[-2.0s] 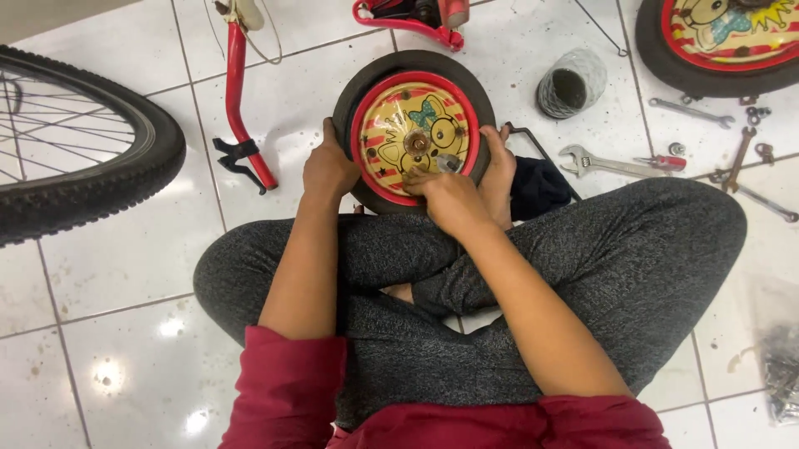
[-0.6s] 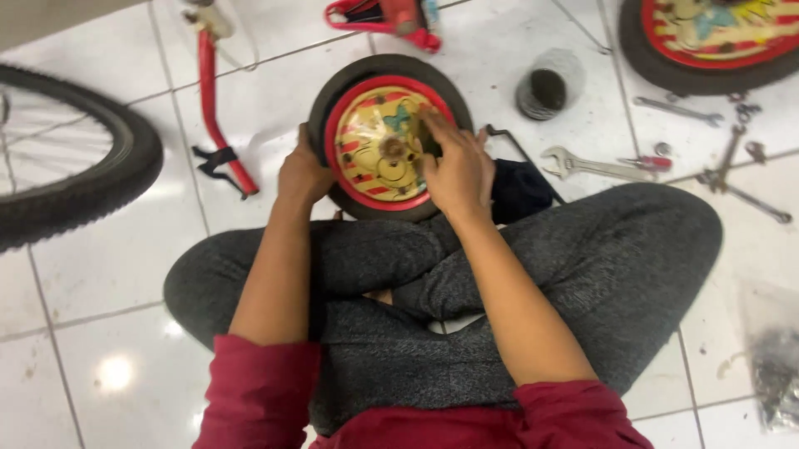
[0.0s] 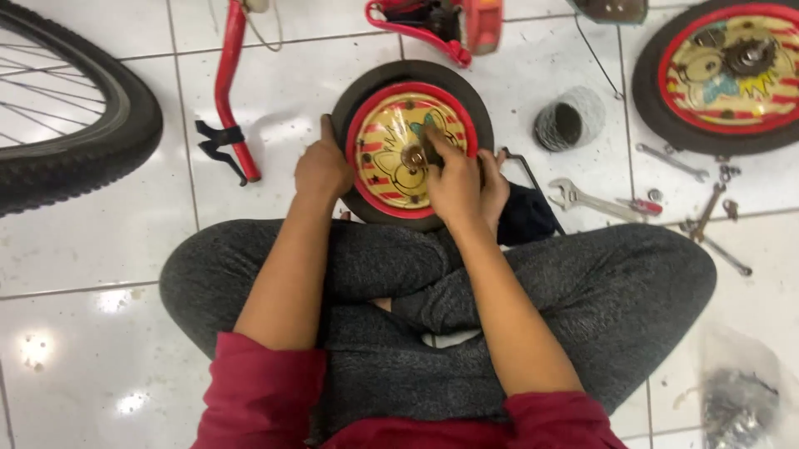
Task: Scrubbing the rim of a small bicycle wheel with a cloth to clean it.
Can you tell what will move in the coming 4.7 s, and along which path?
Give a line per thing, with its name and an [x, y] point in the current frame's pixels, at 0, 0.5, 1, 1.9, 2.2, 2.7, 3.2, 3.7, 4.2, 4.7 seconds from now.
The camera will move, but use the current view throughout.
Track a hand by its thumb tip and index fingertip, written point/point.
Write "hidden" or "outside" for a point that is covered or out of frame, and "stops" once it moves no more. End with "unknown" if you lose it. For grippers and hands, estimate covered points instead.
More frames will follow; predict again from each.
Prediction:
dirty yellow-green sponge: [431, 147] [414, 118] [359, 177] [456, 148] [445, 172] [474, 141] [509, 145] [431, 169] [419, 190] [421, 169]
right hand: [431, 164]/[431, 136] [414, 133]/[408, 103] [372, 183]/[353, 168] [472, 159]/[453, 127] [462, 182]/[446, 153] [474, 163]/[476, 120] [512, 142]/[520, 129] [443, 189]/[435, 163] [426, 212]/[422, 172] [440, 194]/[424, 151]

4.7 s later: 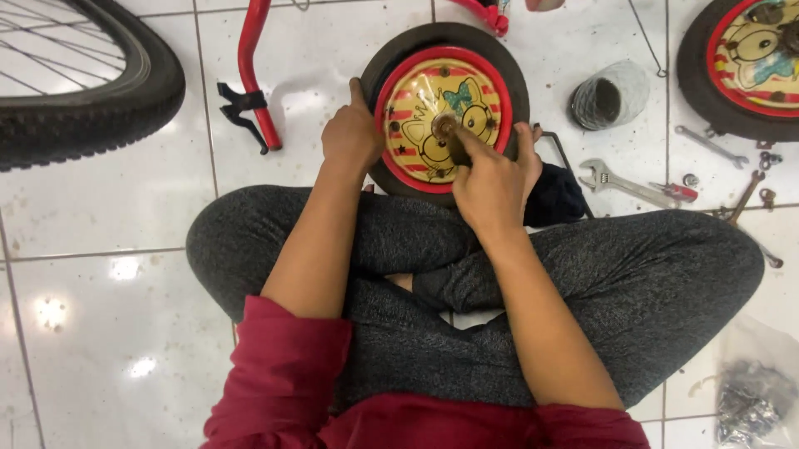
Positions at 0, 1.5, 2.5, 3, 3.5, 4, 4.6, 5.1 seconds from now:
dirty yellow-green sponge: [456, 143] [431, 180] [432, 168] [392, 128] [418, 172] [414, 73] [405, 165] [458, 158]
left hand: [376, 127]/[347, 78] [376, 132]/[347, 85] [389, 117]/[361, 65] [377, 121]/[368, 61] [379, 104]/[368, 65] [374, 98]/[369, 58] [375, 96]/[367, 65] [380, 98]/[368, 66]
right hand: [474, 171]/[461, 124] [445, 198]/[422, 169] [454, 191]/[429, 152] [404, 134]/[390, 110] [429, 182]/[413, 160] [430, 96]/[417, 53] [413, 174]/[399, 168] [466, 172]/[458, 145]

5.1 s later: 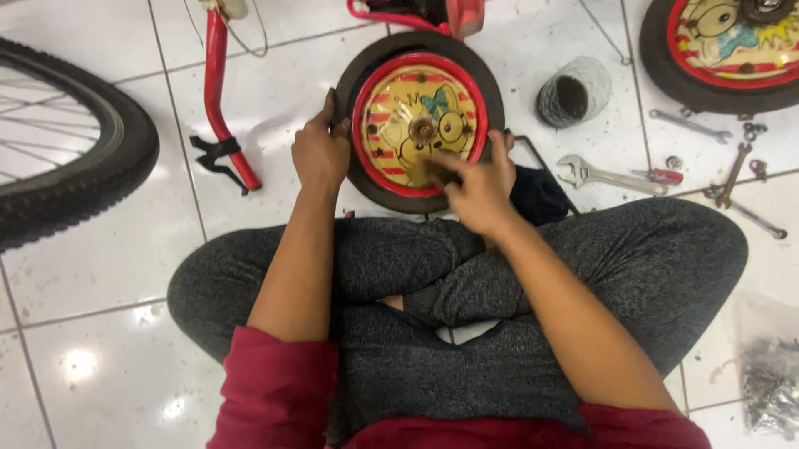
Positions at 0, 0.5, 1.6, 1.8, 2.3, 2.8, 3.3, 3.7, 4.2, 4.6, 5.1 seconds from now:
dirty yellow-green sponge: [431, 171] [418, 210] [410, 204] [448, 187] [469, 143] [491, 121] [464, 169] [495, 124] [455, 175] [480, 134] [457, 178]
right hand: [440, 183]/[428, 158] [443, 216]/[406, 204] [427, 215]/[404, 199] [480, 189]/[448, 178] [478, 152]/[466, 132] [495, 145]/[490, 107] [467, 179]/[461, 159] [504, 133]/[500, 109] [471, 186]/[461, 169] [487, 152]/[475, 124] [468, 193]/[450, 179]

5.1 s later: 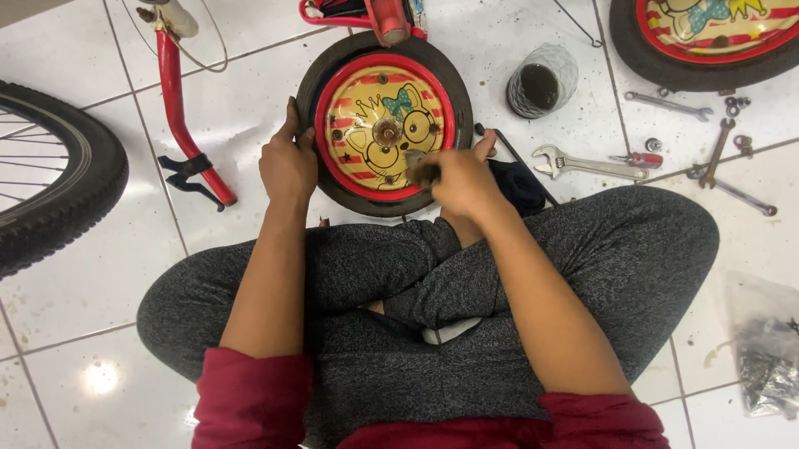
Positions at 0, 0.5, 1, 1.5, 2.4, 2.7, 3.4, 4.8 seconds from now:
dirty yellow-green sponge: [424, 173] [413, 167] [406, 148] [381, 181] [348, 170] [337, 174] [346, 84] [457, 106]
right hand: [436, 188]/[417, 175] [418, 181]/[418, 160] [428, 166]/[397, 134] [406, 196]/[375, 175] [369, 185]/[344, 171] [353, 168]/[329, 159] [359, 85]/[341, 84] [471, 118]/[460, 96]

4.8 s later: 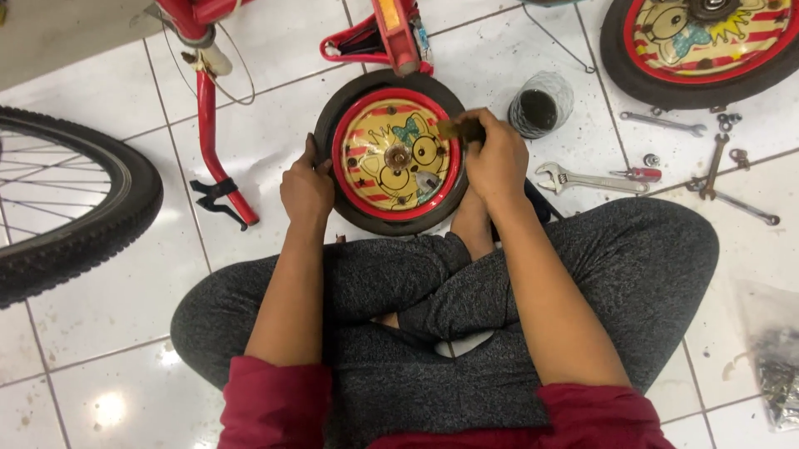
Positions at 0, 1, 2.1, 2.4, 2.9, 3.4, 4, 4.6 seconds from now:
dirty yellow-green sponge: [462, 130] [430, 194] [390, 200] [413, 173] [398, 185] [380, 203] [321, 186] hidden
dark navy cloth: [537, 205] [537, 205] [537, 205] [537, 205] [508, 207] [498, 162] [435, 142] [414, 124]
left hand: [327, 163]/[309, 138] [330, 160]/[308, 141] [332, 162]/[309, 147] [348, 182]/[329, 164] [396, 202]/[385, 181] [376, 221]/[371, 196] [334, 153]/[305, 166] [340, 163]/[319, 169]
right hand: [475, 140]/[465, 121] [446, 198]/[436, 190] [408, 210]/[391, 191] [413, 186]/[419, 148] [519, 217]/[529, 176] [505, 172]/[512, 174] [412, 161]/[442, 133] [408, 114]/[406, 103]

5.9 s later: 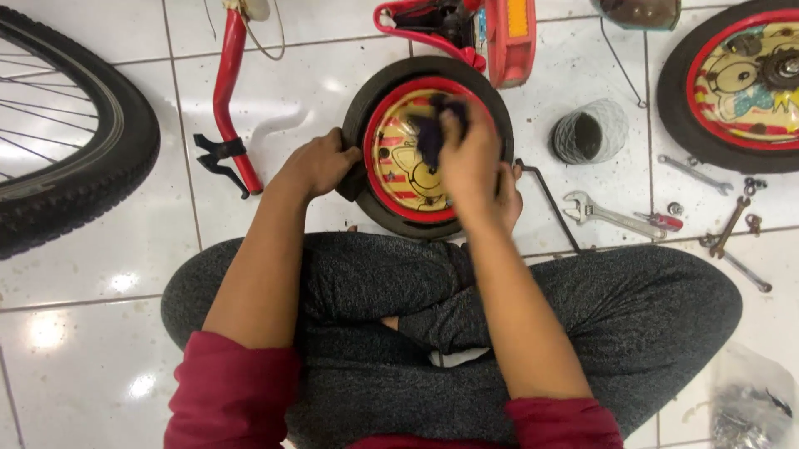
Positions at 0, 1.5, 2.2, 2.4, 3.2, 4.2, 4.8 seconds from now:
dirty yellow-green sponge: [351, 182] [352, 190] [348, 200] [353, 192] [343, 194] stops
dark navy cloth: [436, 130] [487, 115] [353, 150] [378, 144] [368, 138] [425, 212] [385, 206]
left hand: [356, 153]/[342, 153] [360, 151]/[338, 115] [351, 170]/[338, 120] [352, 166]/[338, 117] [341, 163]/[336, 119] [359, 151]/[335, 115] [358, 153]/[337, 117]
right hand: [446, 117]/[447, 106] [480, 130]/[507, 100] [369, 162]/[362, 125] [380, 157]/[366, 126] [369, 165]/[351, 135] [455, 216]/[424, 205] [411, 211]/[383, 203]

